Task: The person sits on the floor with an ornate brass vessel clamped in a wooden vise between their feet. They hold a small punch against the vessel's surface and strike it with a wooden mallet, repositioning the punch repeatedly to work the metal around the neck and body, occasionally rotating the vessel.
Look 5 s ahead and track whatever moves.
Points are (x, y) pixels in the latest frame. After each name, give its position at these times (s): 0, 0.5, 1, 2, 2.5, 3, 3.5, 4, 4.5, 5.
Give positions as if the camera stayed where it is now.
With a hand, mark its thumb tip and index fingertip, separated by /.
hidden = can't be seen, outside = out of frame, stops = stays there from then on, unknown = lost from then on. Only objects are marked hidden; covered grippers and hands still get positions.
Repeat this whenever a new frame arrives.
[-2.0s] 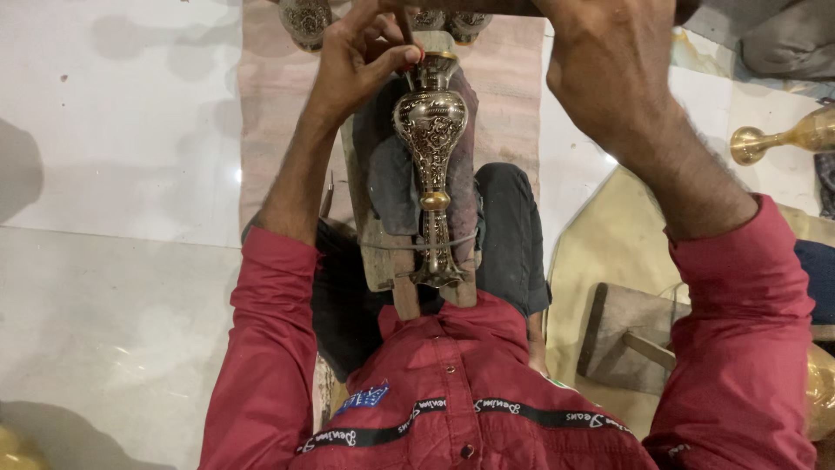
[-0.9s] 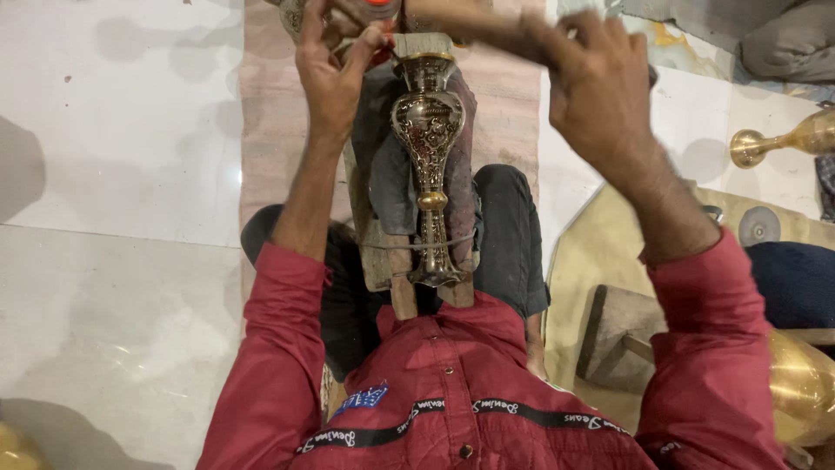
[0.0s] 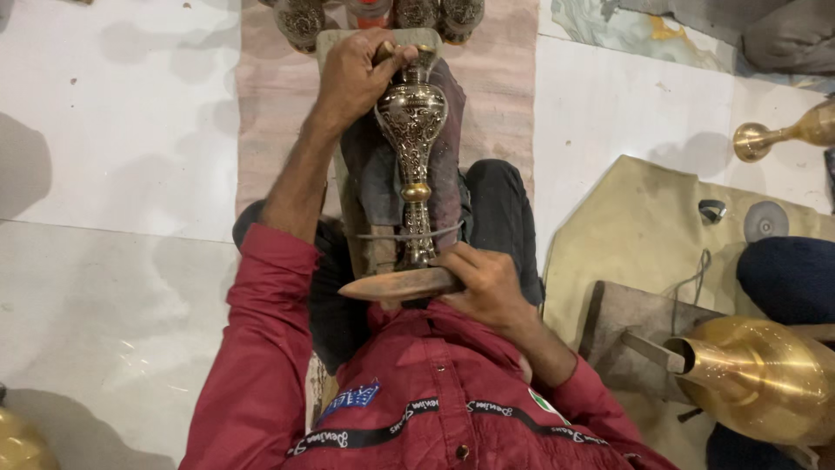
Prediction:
small punch: (388, 52) (401, 51) (383, 36) (416, 21) (430, 28) (437, 22) stops
wooden mallet stick: (407, 283) (412, 277) (537, 149) (526, 71) (536, 49) (542, 28) (548, 24) (527, 16) stops
left hand: (417, 50)/(385, 64) (430, 50)/(400, 54) (379, 56)/(376, 47) (420, 37)/(419, 10) (428, 54)/outside (429, 46)/outside (429, 46)/outside (433, 43)/outside (432, 50)/outside (431, 46)/outside
right hand: (436, 287)/(443, 262) (439, 281)/(445, 257) (520, 181)/(530, 154) (549, 135)/(559, 72) (555, 105)/(566, 38) (561, 71)/(568, 13) (565, 57)/(559, 1) (574, 62)/(549, 2) (567, 54)/outside (573, 50)/outside

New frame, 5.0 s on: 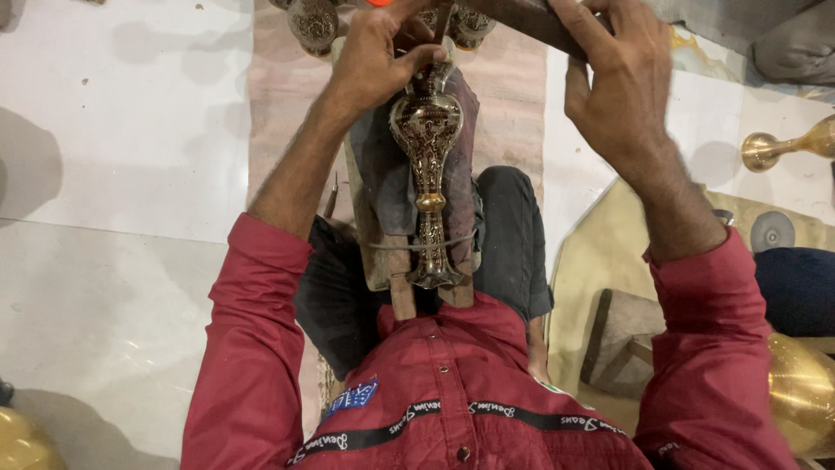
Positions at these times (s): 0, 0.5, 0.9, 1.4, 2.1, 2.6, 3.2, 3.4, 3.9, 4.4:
small punch: (441, 27) (439, 28) (437, 29) (434, 27) (433, 27) (429, 30) (427, 34) (427, 31) (420, 35) (417, 38)
wooden mallet stick: (535, 20) (553, 19) (531, 18) (542, 15) (543, 12) (537, 11) (512, 13) (511, 12) (505, 9) (519, 11)
left hand: (440, 52)/outside (440, 51)/outside (438, 52)/(439, 1) (437, 51)/outside (438, 52)/outside (435, 57)/(431, 1) (432, 60)/(425, 4) (432, 57)/(427, 2) (427, 59)/(425, 16) (422, 58)/(419, 14)
right hand: (583, 59)/(560, 1) (579, 54)/outside (585, 53)/outside (582, 53)/outside (576, 45)/outside (575, 48)/outside (580, 45)/outside (580, 39)/outside (573, 34)/outside (569, 35)/outside

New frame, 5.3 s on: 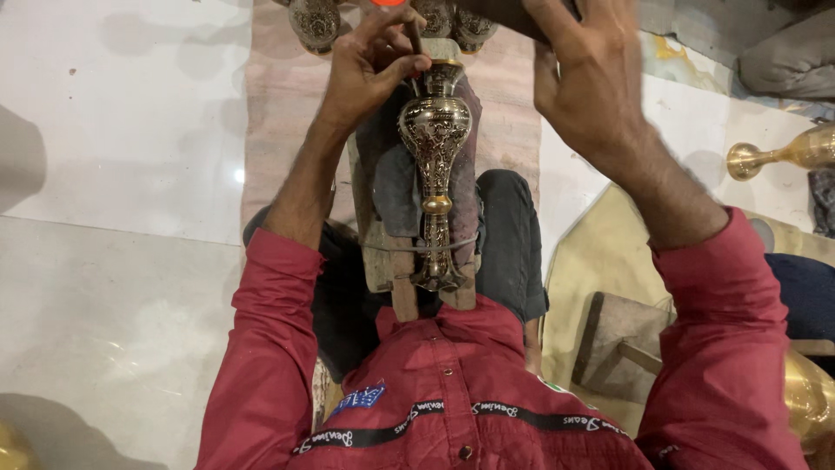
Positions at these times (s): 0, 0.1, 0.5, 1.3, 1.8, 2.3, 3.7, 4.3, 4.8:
ornate engraved brass vase: (436, 158) (436, 158) (436, 158) (436, 158) (436, 158) (427, 156) (419, 159) stops
small punch: (416, 40) (417, 39) (412, 41) (408, 45) (359, 23) (385, 57) (362, 44) (434, 39) (434, 33)
wooden mallet stick: (509, 13) (486, 12) (517, 14) (465, 13) (504, 56) (391, 302) (527, 119) (535, 82) (566, 47)
left hand: (422, 60)/(416, 12) (422, 60)/(416, 13) (418, 61)/(410, 10) (418, 61)/(411, 39) (373, 27)/(376, 22) (410, 54)/(380, 75) (381, 45)/(380, 50) (432, 64)/(442, 10) (425, 54)/(439, 4)
right hand: (566, 35)/outside (569, 29)/outside (561, 34)/outside (552, 33)/outside (538, 103)/(534, 56) (445, 288)/(437, 266) (507, 180)/(525, 144) (541, 135)/(561, 71) (566, 76)/(584, 21)

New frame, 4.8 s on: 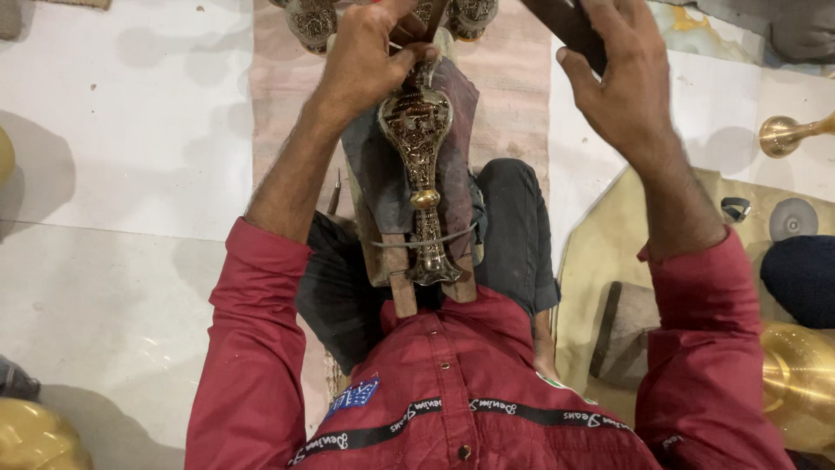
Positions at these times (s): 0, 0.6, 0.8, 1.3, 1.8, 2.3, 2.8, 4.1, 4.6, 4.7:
wooden mallet stick: (568, 26) (544, 17) (544, 14) (539, 9) (536, 12) (547, 11) (560, 16) (577, 6) (537, 2) (559, 4)
right hand: (570, 57)/outside (568, 48)/outside (571, 40)/outside (573, 40)/outside (587, 48)/outside (585, 45)/outside (571, 48)/outside (585, 27)/outside stops

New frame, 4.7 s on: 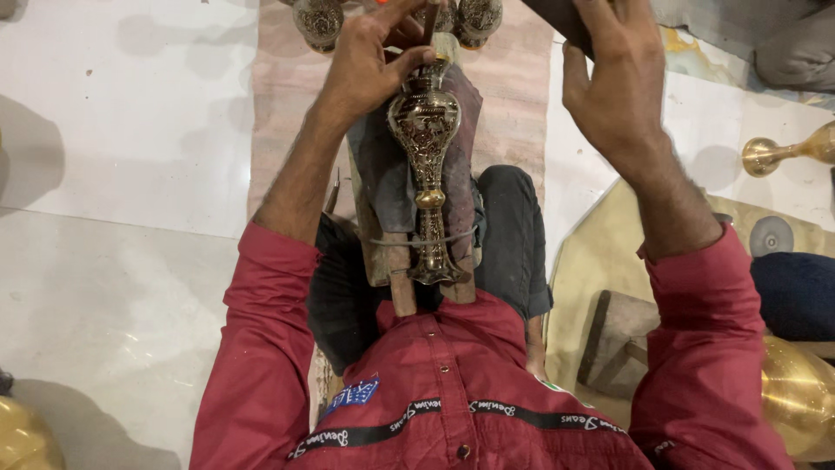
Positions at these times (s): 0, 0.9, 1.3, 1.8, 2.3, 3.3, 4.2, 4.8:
ornate engraved brass vase: (427, 153) (427, 153) (427, 153) (427, 153) (427, 153) (420, 144) (417, 130) (421, 140)
small punch: (429, 26) (425, 29) (427, 28) (383, 55) (377, 141) (397, 242) (400, 240) (348, 185)
wooden mallet stick: (561, 18) (534, 14) (561, 21) (500, 96) (511, 145) (439, 200) (477, 175) (506, 175)
left hand: (434, 55)/outside (431, 53)/outside (431, 55)/outside (397, 79)/(383, 29) (394, 159)/(379, 117) (429, 282)/(399, 241) (415, 237)/(403, 235) (361, 188)/(352, 182)
right hand: (584, 46)/outside (571, 49)/outside (563, 43)/outside (546, 137)/(532, 92) (520, 196)/(530, 149) (441, 276)/(454, 229) (446, 246)/(461, 206) (495, 211)/(504, 188)

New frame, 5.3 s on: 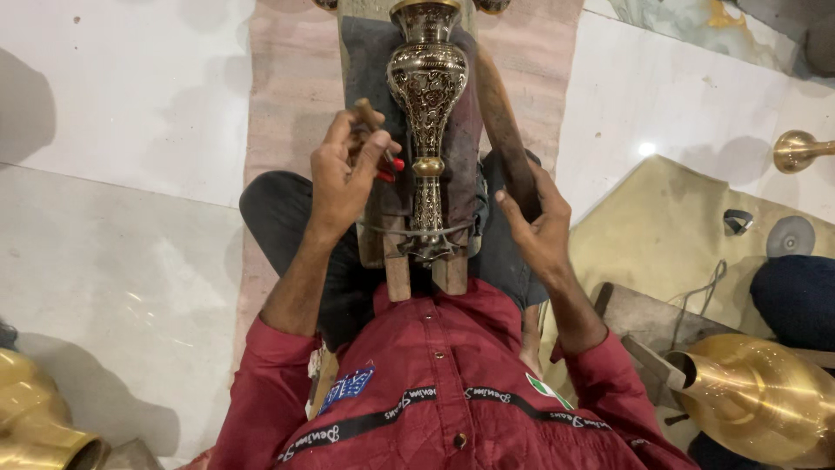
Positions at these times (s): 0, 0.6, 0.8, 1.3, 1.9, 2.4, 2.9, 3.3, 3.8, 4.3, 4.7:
small punch: (376, 131) (365, 6) (366, 2) (375, 64) (386, 138) (420, 143) (417, 157) (415, 155) (415, 155) (418, 149) (417, 148)
wooden mallet stick: (505, 137) (411, 233) (403, 250) (422, 251) (570, 126) (490, 146) (510, 123) (499, 79) (496, 98) (494, 84) (498, 81)
left hand: (380, 131)/(379, 119) (397, 0)/(388, 25) outside/(376, 18) outside/(389, 14) (395, 151)/(396, 140) (430, 170)/(426, 129) (429, 172)/(416, 133) (421, 171)/(414, 131) (428, 172)/(416, 134) stops
right hand: (500, 192)/(520, 159) (431, 258)/(451, 228) (440, 252)/(444, 227) (439, 254)/(447, 228) (529, 188)/(543, 165) (522, 191)/(528, 140) (557, 125)/(525, 95) (558, 113)/(519, 41) (569, 103)/(521, 66) (567, 107)/(524, 65) (572, 103)/(533, 63)

